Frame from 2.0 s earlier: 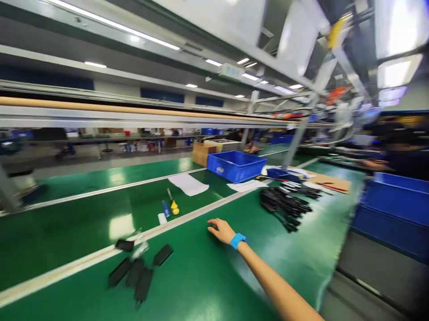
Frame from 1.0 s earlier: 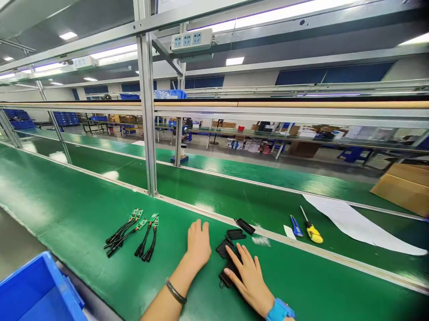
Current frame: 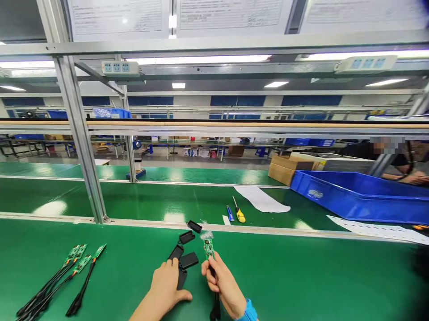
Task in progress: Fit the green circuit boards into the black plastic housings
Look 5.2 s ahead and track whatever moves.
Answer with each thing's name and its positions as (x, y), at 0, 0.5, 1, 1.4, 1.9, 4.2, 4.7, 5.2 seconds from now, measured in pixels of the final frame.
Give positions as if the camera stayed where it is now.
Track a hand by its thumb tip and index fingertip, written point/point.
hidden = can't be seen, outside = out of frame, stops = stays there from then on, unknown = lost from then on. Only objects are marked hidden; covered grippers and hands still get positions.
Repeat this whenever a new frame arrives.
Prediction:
black plastic housing: (181, 279) (182, 266) (181, 271) (180, 272) (178, 269) hidden hidden (247, 250)
green circuit board with cables: (208, 249) (188, 263) (185, 263) (184, 265) (182, 264) hidden hidden (247, 250)
left hand: (185, 291)/(179, 267) (192, 271)/(188, 258) (187, 260)/(188, 253) (185, 257)/(182, 253) (184, 257)/(180, 252) unknown
right hand: (208, 254)/(203, 258) (198, 266)/(194, 263) (194, 277)/(186, 269) (189, 279)/(195, 290) (188, 275)/(189, 284) unknown

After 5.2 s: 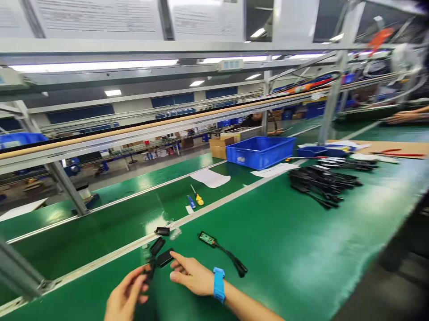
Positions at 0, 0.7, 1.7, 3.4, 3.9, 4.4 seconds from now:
black plastic housing: (165, 259) (153, 282) (154, 287) hidden hidden (168, 297)
green circuit board with cables: hidden (154, 277) (154, 284) hidden hidden (168, 295)
right hand: (174, 271)/(170, 258) (173, 269)/(161, 274) (175, 287)/(160, 283) unknown

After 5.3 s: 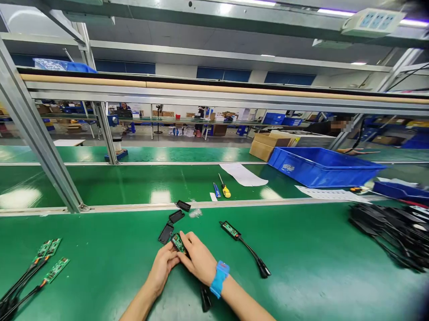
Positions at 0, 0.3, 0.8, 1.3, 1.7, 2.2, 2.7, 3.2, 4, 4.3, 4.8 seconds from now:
black plastic housing: (178, 243) (222, 236) (235, 231) stops
black plastic housing: (166, 234) (166, 234) (166, 234) (166, 234) (170, 231) (176, 244) (177, 247) (174, 247) (175, 246) (182, 253) (183, 253)
green circuit board with cables: (178, 243) (222, 236) (235, 231) stops
green circuit board with cables: (56, 270) (56, 270) (54, 277) (154, 222) (188, 230) (181, 239) (178, 245) (175, 246) (175, 246) (182, 252) (183, 253)
left hand: (177, 253)/(182, 238) (172, 261)/(176, 243) (29, 290)/(35, 283) (150, 232)/(151, 229) (174, 237)/(170, 223) (178, 242)/(177, 232) (179, 242)/(178, 236) (178, 240)/(176, 239) (179, 240)/(176, 239) (187, 254)/(188, 255) (188, 255)/(190, 258)
right hand: (181, 251)/(178, 232) (226, 241)/(222, 235) (193, 256)/(188, 248) (183, 254)/(176, 247) (196, 240)/(192, 240) (191, 245)/(193, 247) (186, 254)/(189, 256) (183, 258)/(187, 265) (182, 256)/(188, 267) (190, 251)/(185, 250) (188, 250)/(185, 251)

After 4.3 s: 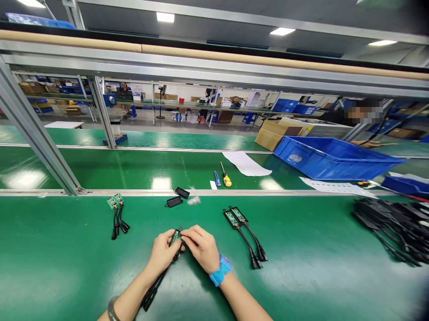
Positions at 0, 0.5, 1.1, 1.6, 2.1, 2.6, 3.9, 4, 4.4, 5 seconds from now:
black plastic housing: (176, 239) (177, 239) (173, 232) (182, 226) (227, 221) stops
black plastic housing: (174, 202) (174, 202) (174, 202) (174, 202) (174, 202) (173, 201) (170, 231) stops
green circuit board with cables: (176, 238) (177, 239) (172, 232) (182, 227) (227, 221) stops
green circuit board with cables: (118, 199) (118, 199) (118, 199) (118, 199) (118, 200) (198, 209) (171, 231) stops
left hand: (182, 240)/(183, 240) (183, 241)/(185, 243) (178, 230)/(176, 228) (165, 224)/(163, 213) (115, 214)/(114, 209) (169, 210)/(171, 199) (172, 227)/(173, 220) (172, 226)/(173, 223) stops
right hand: (185, 237)/(180, 236) (183, 236)/(180, 236) (195, 201)/(193, 203) (184, 233)/(181, 215) (196, 228)/(191, 220) (197, 217)/(190, 213) (182, 239)/(176, 234) (182, 241)/(177, 236) (179, 239)/(183, 250) (178, 240)/(179, 250)

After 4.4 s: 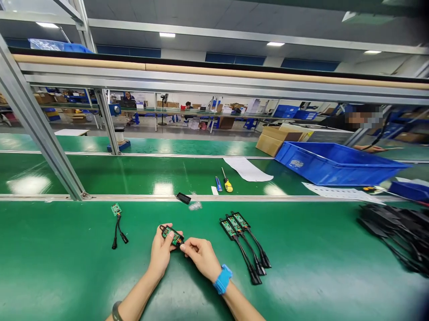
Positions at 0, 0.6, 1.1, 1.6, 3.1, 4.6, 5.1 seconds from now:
black plastic housing: (172, 236) (172, 238) (174, 232) (179, 239) (175, 244) hidden (222, 228)
green circuit board with cables: (173, 236) (172, 238) (173, 231) (178, 239) (176, 243) hidden (222, 228)
green circuit board with cables: (116, 210) (116, 210) (116, 210) (116, 210) (116, 210) hidden (185, 208)
left hand: (174, 230)/(171, 226) (174, 231)/(172, 228) (182, 232)/(178, 227) (186, 241)/(182, 238) (180, 243)/(182, 244) unknown
right hand: (181, 244)/(184, 255) (180, 244)/(181, 255) (180, 239)/(182, 244) (182, 235)/(181, 234) (187, 234)/(186, 238) (208, 226)/(202, 212) (178, 218)/(174, 220)

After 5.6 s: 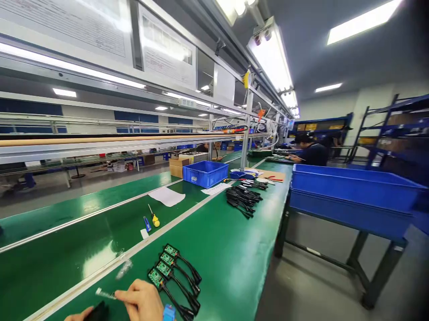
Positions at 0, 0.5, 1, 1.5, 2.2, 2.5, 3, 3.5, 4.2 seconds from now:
green circuit board with cables: (105, 294) outside outside outside outside outside outside outside outside
right hand: (125, 306)/(114, 300) outside outside outside outside outside outside outside (124, 264)/(124, 262)

